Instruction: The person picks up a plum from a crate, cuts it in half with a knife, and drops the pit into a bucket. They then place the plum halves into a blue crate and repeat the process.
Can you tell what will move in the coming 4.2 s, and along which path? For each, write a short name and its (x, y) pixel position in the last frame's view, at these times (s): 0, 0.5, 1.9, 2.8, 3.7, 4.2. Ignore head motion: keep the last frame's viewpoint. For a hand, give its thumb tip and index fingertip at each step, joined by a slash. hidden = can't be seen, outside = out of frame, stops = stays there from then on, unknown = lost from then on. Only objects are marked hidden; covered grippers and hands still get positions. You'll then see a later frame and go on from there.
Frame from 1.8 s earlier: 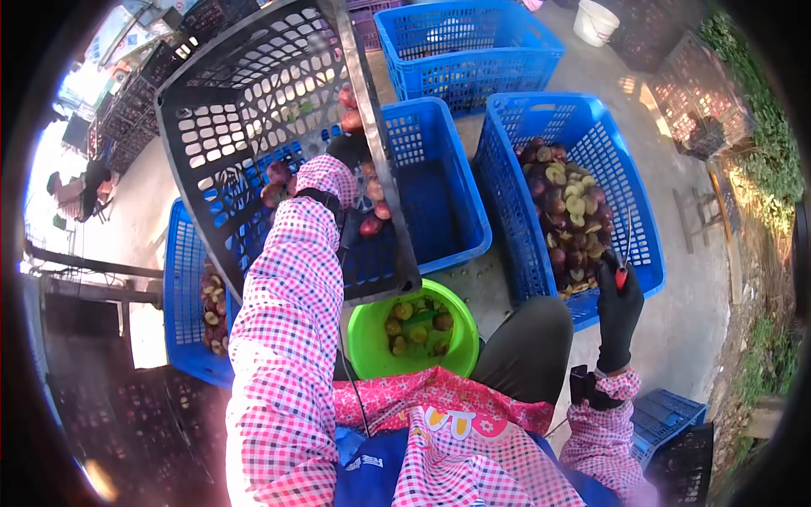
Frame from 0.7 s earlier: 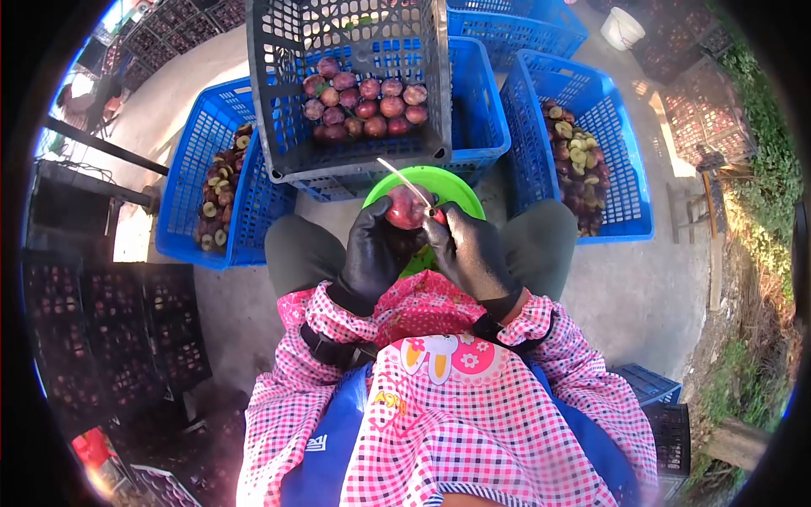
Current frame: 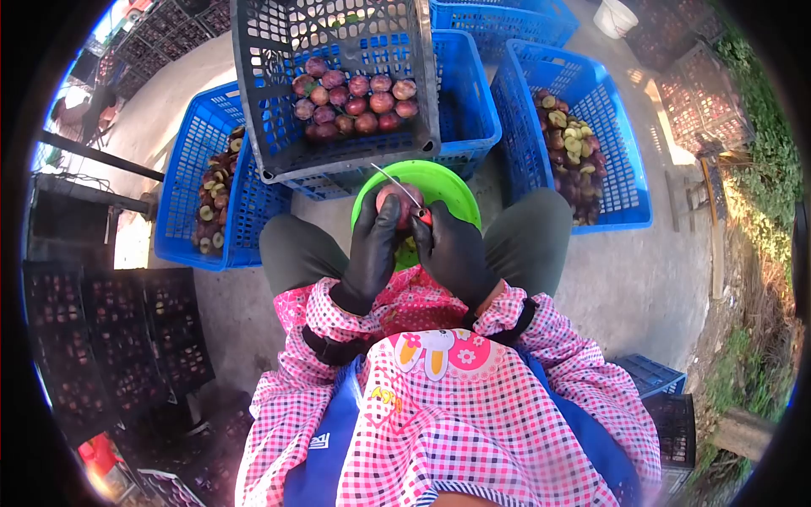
red-handled knife: (418, 209) (415, 221) (407, 229) (422, 221) (429, 227) (427, 191)
red plum: (398, 205) (386, 203) (395, 199) (401, 201) (426, 249) (406, 252)
left hand: (379, 195)/(410, 192) (372, 201)/(388, 173) (388, 205)/(400, 181) (396, 206)/(397, 180) (393, 217)/(420, 232) (418, 242)/(417, 209)
right hand: (412, 223)/(426, 222) (414, 241)/(418, 229) (407, 247)/(412, 224) (416, 234)/(417, 238) (424, 249)/(428, 231) (416, 225)/(413, 197)

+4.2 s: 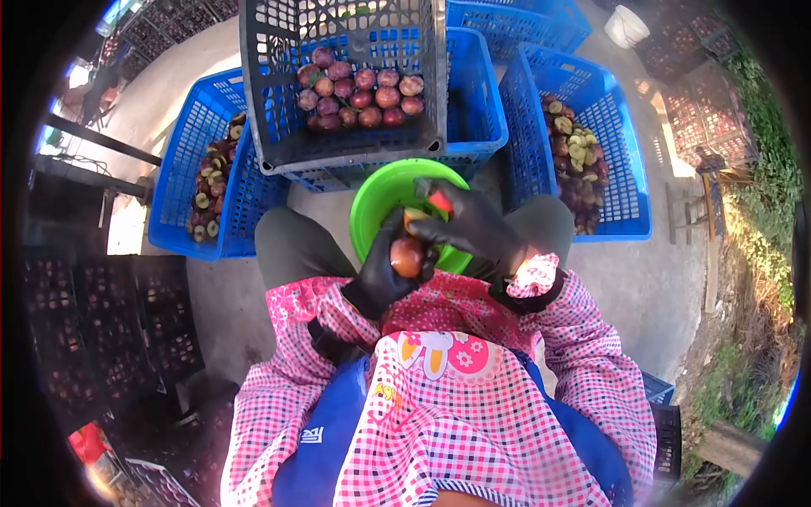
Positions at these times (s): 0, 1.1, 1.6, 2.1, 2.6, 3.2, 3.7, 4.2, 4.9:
red-handled knife: (433, 195) (590, 144) (428, 193) (423, 204) (441, 197) (420, 215) (423, 212) (426, 221) (437, 199)
purple-red plum: (388, 79) (397, 49) (399, 184) (403, 203) (392, 182) (402, 198) (410, 199) (410, 198) (424, 220)
left hand: (421, 246)/(421, 211) (391, 57)/(394, 51) (369, 179)/(400, 170) (382, 195)/(419, 196) (377, 185)/(392, 163) (387, 197)/(401, 181) (411, 202)/(417, 182) (395, 196)/(416, 180) (404, 216)/(412, 203)
right hand: (420, 230)/(418, 199) (582, 155)/(574, 145) (422, 214)/(430, 207) (418, 220)/(437, 218) (434, 213)/(434, 206) (417, 233)/(427, 224) (421, 235)/(428, 222) (416, 234)/(425, 222) (406, 241)/(429, 204)

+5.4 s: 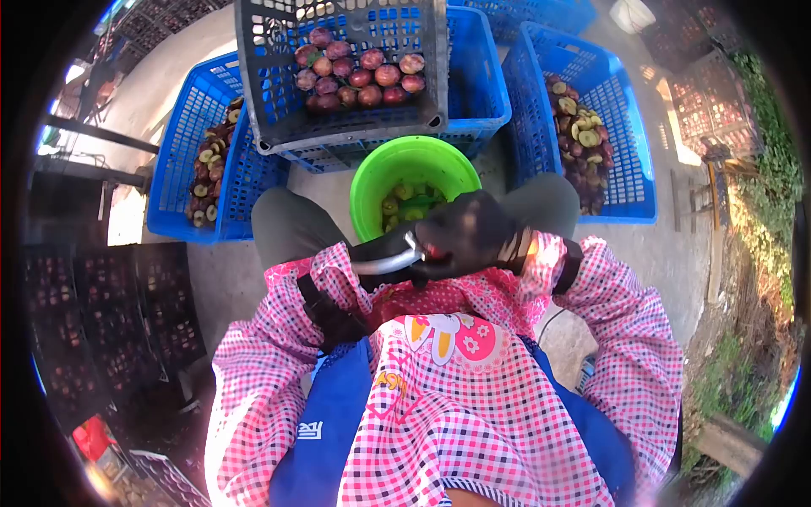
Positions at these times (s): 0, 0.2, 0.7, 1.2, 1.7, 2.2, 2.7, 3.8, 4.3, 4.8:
red-handled knife: (413, 251) (465, 142) (640, 115) (623, 155) (457, 135) (422, 177) (423, 187) (431, 193) stops
dark red plum: (371, 60) (371, 60) (371, 60) (382, 91) (399, 138) (401, 183) (403, 185) (421, 176) (421, 170) (416, 169)
plum half: hidden (457, 176) (595, 122) hidden hidden hidden hidden hidden hidden hidden
left hand: (442, 236)/(453, 239) (428, 182)/(446, 201) (206, 108)/(208, 110) (382, 57)/(373, 48) (378, 107)/(409, 117) (375, 162)/(413, 170) (393, 167)/(412, 159) (409, 171)/(422, 157) (409, 169)/(421, 151) (423, 182)/(418, 147)
right hand: (425, 256)/(428, 230) (460, 163)/(442, 163) (617, 113)/(620, 115) (609, 154)/(611, 154) (458, 152)/(455, 142) (418, 197)/(430, 191) (430, 196)/(430, 206) (421, 211)/(429, 199) (423, 208)/(430, 199) (422, 214)/(428, 189)

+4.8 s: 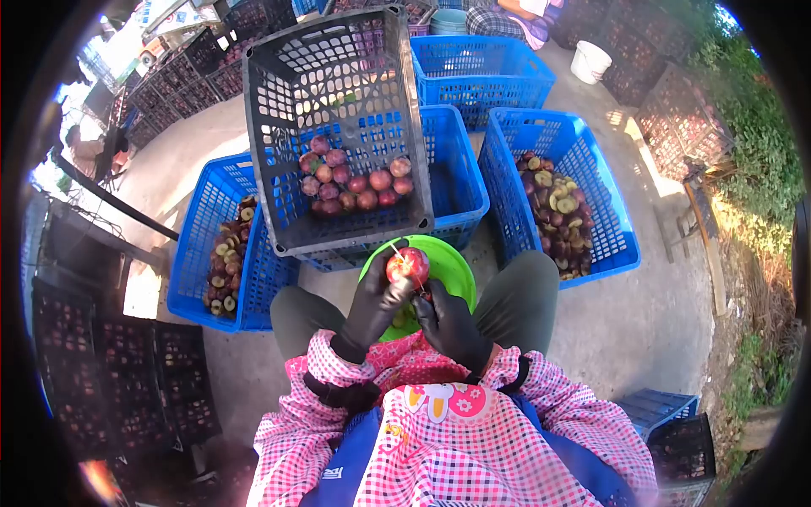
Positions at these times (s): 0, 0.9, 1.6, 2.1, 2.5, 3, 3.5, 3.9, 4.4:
red-handled knife: (421, 289) (438, 268) (419, 287) (438, 260) (456, 244) (452, 244) (510, 234) (470, 276) (472, 270)
dark red plum: (408, 267) (422, 284) (417, 301) (428, 287) hidden hidden hidden hidden hidden
plum half: hidden hidden hidden hidden (407, 283) (210, 253) hidden hidden hidden
plum half: hidden hidden hidden hidden (446, 271) (433, 277) (397, 291) stops
left hand: (413, 279)/(408, 249) (396, 271)/(412, 273) (406, 280)/(429, 292) (404, 271)/(431, 285) (387, 282)/(415, 269) (287, 266)/(322, 255) (393, 276)/(411, 276) (388, 275)/(410, 275) (383, 273)/(413, 280)
right hand: (417, 303)/(421, 282) (415, 295)/(428, 270) (401, 318)/(422, 284) (424, 297)/(430, 266) (460, 261)/(437, 255) (445, 272)/(430, 255) (481, 239)/(463, 239) (434, 278)/(440, 271) (430, 272)/(434, 269)

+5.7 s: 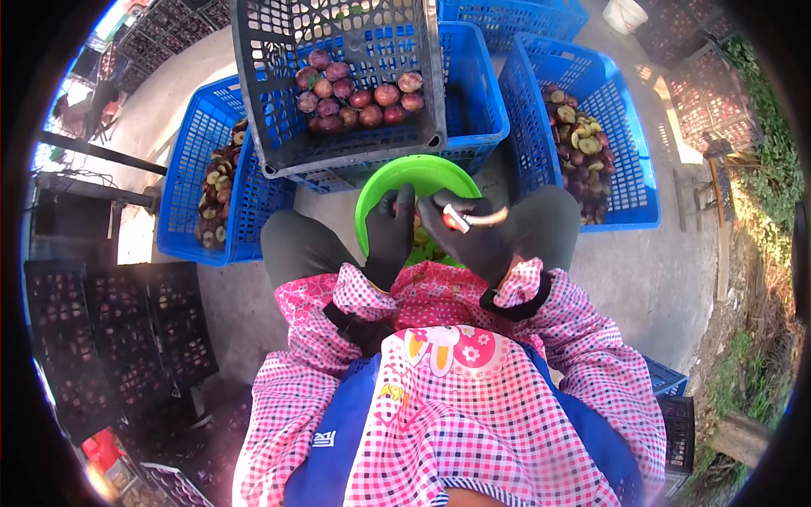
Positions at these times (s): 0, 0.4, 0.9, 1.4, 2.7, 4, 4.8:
red-handled knife: (461, 219) (484, 184) (484, 186) (485, 189) (445, 169) (465, 151) (425, 209)
large red plum: (387, 95) (387, 95) (387, 95) (387, 95) (387, 95) (376, 135) (406, 213)
plum half: (417, 223) (414, 221) (416, 223) (415, 220) (404, 200) hidden hidden
left hand: (403, 186)/(417, 198) (402, 188)/(427, 210) (403, 187)/(428, 210) (408, 180)/(431, 213) (386, 183)/(416, 189) (341, 130)/(370, 119) (382, 206)/(409, 195)
right hand: (427, 208)/(428, 203) (456, 180)/(439, 196) (455, 181)/(440, 198) (456, 183)/(439, 201) (427, 181)/(429, 176) (465, 173)/(455, 167) (421, 231)/(435, 225)

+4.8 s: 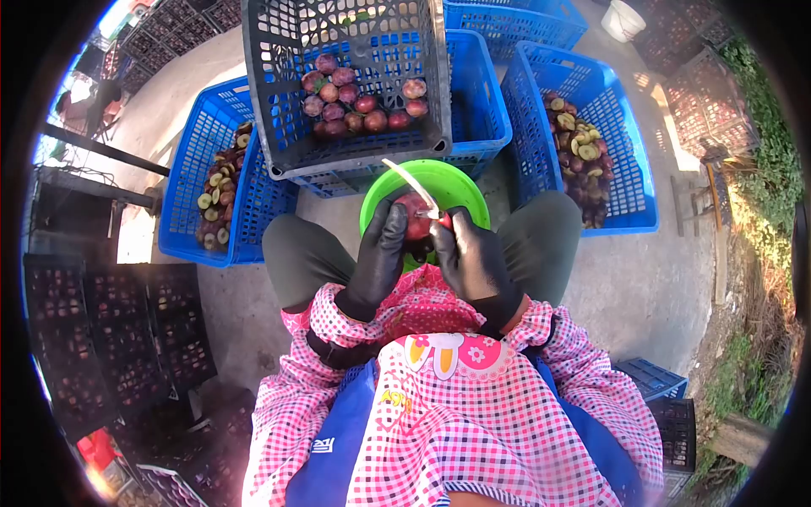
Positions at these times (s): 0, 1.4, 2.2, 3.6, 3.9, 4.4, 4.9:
red-handled knife: (433, 210) (423, 223) (428, 226) (476, 152) (475, 148) (439, 184) (634, 136)
large red plum: (413, 215) (409, 199) (413, 201) hidden hidden hidden hidden
plum half: hidden hidden hidden (438, 226) (431, 218) (416, 241) (202, 166)
plum half: hidden hidden hidden (467, 187) (464, 181) (425, 212) (591, 134)
left hand: (392, 207)/(417, 198) (399, 200)/(409, 178) (403, 204)/(415, 187) (433, 205)/(460, 228) (400, 193)/(440, 202) (406, 206)/(434, 206) (287, 87)/(270, 78)
right hand: (430, 232)/(443, 227) (420, 242)/(427, 230) (427, 240)/(430, 219) (476, 169)/(452, 170) (485, 163)/(453, 162) (429, 222)/(437, 189) (612, 130)/(616, 127)

